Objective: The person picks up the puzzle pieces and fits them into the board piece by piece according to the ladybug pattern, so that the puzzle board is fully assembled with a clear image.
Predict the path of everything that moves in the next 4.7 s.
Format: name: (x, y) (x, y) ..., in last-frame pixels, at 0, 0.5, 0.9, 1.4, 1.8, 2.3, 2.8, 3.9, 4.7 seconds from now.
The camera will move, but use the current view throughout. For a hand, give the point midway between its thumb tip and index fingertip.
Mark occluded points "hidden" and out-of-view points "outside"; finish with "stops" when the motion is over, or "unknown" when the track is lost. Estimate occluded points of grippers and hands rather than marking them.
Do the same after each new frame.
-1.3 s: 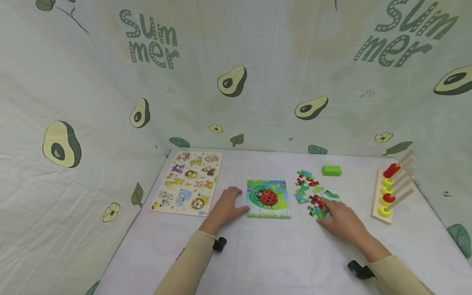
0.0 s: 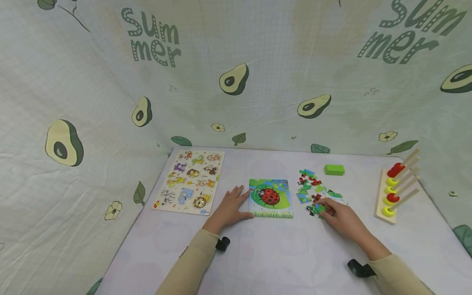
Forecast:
green corner jigsaw piece: (316, 209) (312, 205) (308, 201) (299, 198) (287, 194) (273, 191) (262, 188) (257, 186) (256, 185)
right hand: (322, 211) (319, 205) (314, 200) (303, 195) (291, 191) (277, 188) (265, 185) (260, 185) (259, 187)

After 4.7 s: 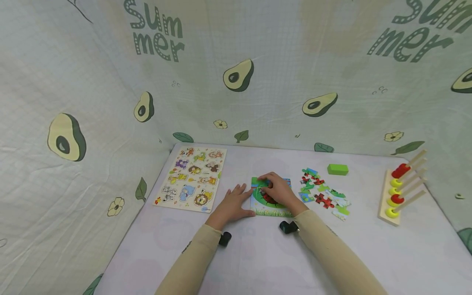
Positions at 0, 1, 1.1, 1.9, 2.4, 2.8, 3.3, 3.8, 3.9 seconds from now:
right hand: (261, 185) (265, 185) (266, 185) (281, 187) (296, 183) (312, 177) (316, 175) stops

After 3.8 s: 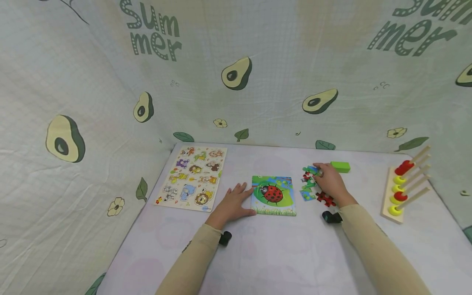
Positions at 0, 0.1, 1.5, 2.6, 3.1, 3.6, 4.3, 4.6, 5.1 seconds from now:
blue and green edge jigsaw piece: (312, 170) (312, 170) (311, 170) (296, 178) (286, 182) (277, 181) (272, 181) stops
right hand: (318, 171) (318, 171) (318, 170) (303, 180) (292, 185) (282, 185) (277, 184) stops

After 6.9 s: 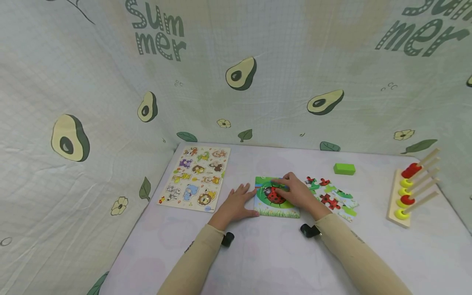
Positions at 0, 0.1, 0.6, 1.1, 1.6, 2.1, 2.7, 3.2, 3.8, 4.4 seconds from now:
right hand: (276, 187) (277, 187) (285, 187) (304, 188) (317, 192) (315, 195) (313, 196) (313, 198) (315, 197) (317, 194)

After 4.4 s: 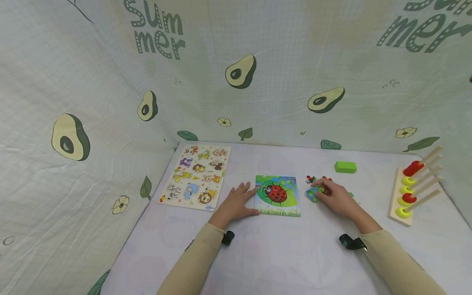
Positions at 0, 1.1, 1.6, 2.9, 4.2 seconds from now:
blue corner jigsaw piece: (313, 193) (312, 189) (306, 187) (290, 182) (289, 183)
right hand: (317, 192) (317, 189) (310, 186) (292, 184) (289, 186)

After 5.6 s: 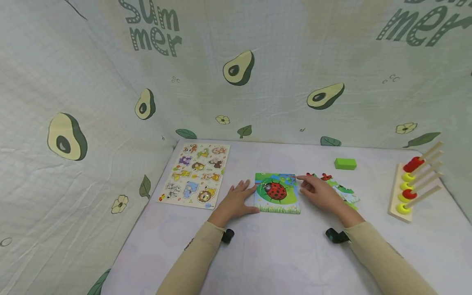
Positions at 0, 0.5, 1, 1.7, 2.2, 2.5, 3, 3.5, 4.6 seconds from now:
ladybug head jigsaw piece: hidden (312, 178) (312, 178) (312, 178) (313, 179) (313, 179) (318, 180) (322, 181) (308, 185)
right hand: (302, 185) (313, 188) (323, 188) (323, 183) (318, 179) (318, 180) (321, 181) (327, 181) (314, 184)

